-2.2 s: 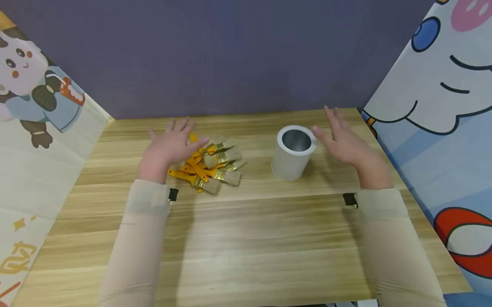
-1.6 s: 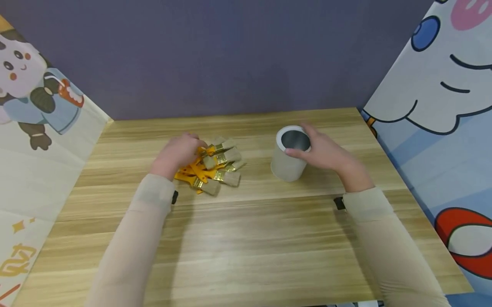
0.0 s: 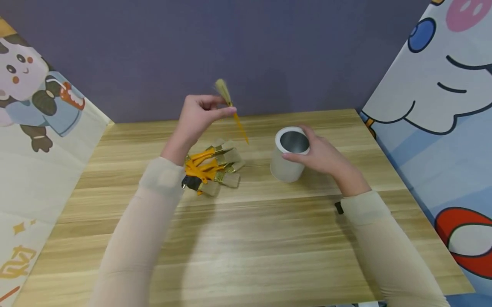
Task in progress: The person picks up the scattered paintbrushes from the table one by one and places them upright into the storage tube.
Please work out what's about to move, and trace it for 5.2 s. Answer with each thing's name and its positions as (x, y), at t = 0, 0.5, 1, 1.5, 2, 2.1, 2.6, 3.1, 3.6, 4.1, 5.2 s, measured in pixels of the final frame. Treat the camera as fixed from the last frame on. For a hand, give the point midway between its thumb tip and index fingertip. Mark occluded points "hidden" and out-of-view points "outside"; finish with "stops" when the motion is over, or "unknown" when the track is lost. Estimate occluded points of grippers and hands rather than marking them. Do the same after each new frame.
yellow-handled paintbrush: (233, 113) (291, 116) (300, 139) (297, 139) (293, 145) stops
yellow-handled paintbrush: (194, 169) (194, 169) (194, 169) (194, 169) (194, 169) (194, 169) (191, 165) (192, 165) (193, 155) (213, 122) (286, 135)
left hand: (235, 106) (296, 108) (304, 143) (301, 139) (228, 119) (213, 127) (186, 158) (186, 164) (183, 153) (208, 118) (289, 132)

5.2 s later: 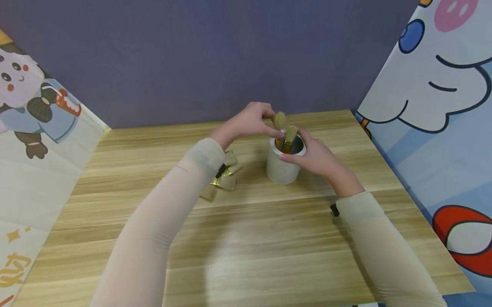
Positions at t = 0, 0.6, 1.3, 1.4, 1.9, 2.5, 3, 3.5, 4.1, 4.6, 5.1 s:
yellow-handled paintbrush: (215, 181) (215, 181) (215, 181) (215, 181) (215, 181) (212, 180) (213, 179) (201, 174) (211, 129) (209, 124) (221, 113)
yellow-handled paintbrush: (187, 186) (187, 186) (187, 186) (187, 186) (187, 186) (187, 186) (187, 186) (186, 189) (216, 155) (210, 148) (220, 179)
left hand: (283, 133) (282, 135) (256, 118) (242, 120) (215, 163) (225, 186) (224, 184) (221, 167) (209, 122) (205, 115) (218, 106)

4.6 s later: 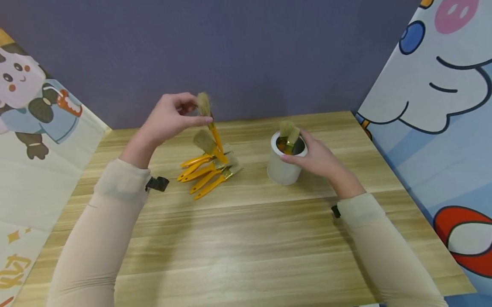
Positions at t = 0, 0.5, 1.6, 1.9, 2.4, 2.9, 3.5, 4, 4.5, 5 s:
yellow-handled paintbrush: (211, 125) (223, 113) (289, 143) (294, 143) (292, 148) stops
yellow-handled paintbrush: (219, 180) (219, 180) (219, 180) (219, 180) (219, 180) (219, 180) (219, 180) (240, 185) (245, 183) (251, 156)
yellow-handled paintbrush: (213, 148) (223, 179) (223, 179) (223, 179) (223, 179) (223, 179) (216, 180) stops
left hand: (207, 115) (220, 107) (301, 142) (304, 145) (285, 118) (247, 163) (232, 174) (247, 182) (250, 187) (255, 147)

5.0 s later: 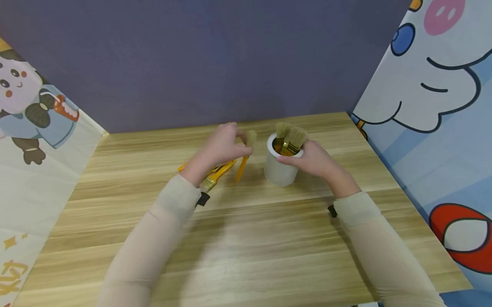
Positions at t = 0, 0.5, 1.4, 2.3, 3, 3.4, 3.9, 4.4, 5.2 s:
yellow-handled paintbrush: (246, 155) (272, 115) (280, 134) (281, 143) (281, 145) stops
left hand: (251, 148) (278, 103) (287, 124) (285, 142) (286, 134) (260, 121) (223, 135) (215, 156) (217, 164)

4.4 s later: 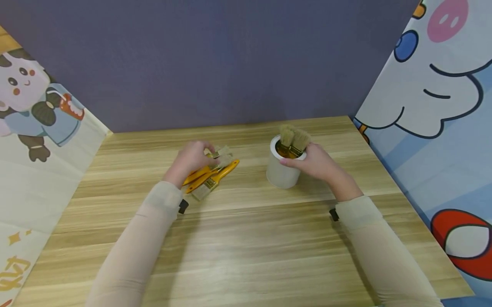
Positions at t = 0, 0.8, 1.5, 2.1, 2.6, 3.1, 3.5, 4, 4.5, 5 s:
yellow-handled paintbrush: (204, 170) (207, 164) (208, 163) (204, 160) (222, 140) (250, 118) (264, 113) (276, 124) (279, 136) (279, 142)
left hand: (218, 157) (220, 165) (220, 165) (216, 149) (222, 131) (250, 109) (268, 101) (281, 110) (283, 131) (283, 137)

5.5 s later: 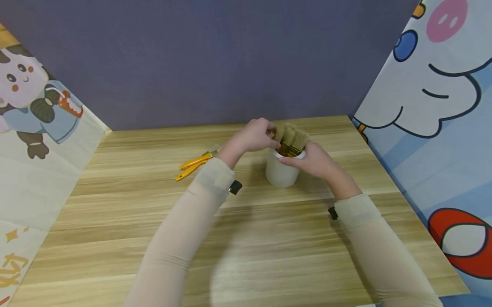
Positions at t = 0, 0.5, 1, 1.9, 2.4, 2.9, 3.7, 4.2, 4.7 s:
yellow-handled paintbrush: (198, 165) (198, 165) (198, 165) (206, 159) (207, 158) (210, 157) (212, 115) hidden (295, 144)
left hand: (282, 141) (274, 134) (240, 126) (221, 153) (220, 154) (217, 153) (212, 102) (266, 96) (287, 126)

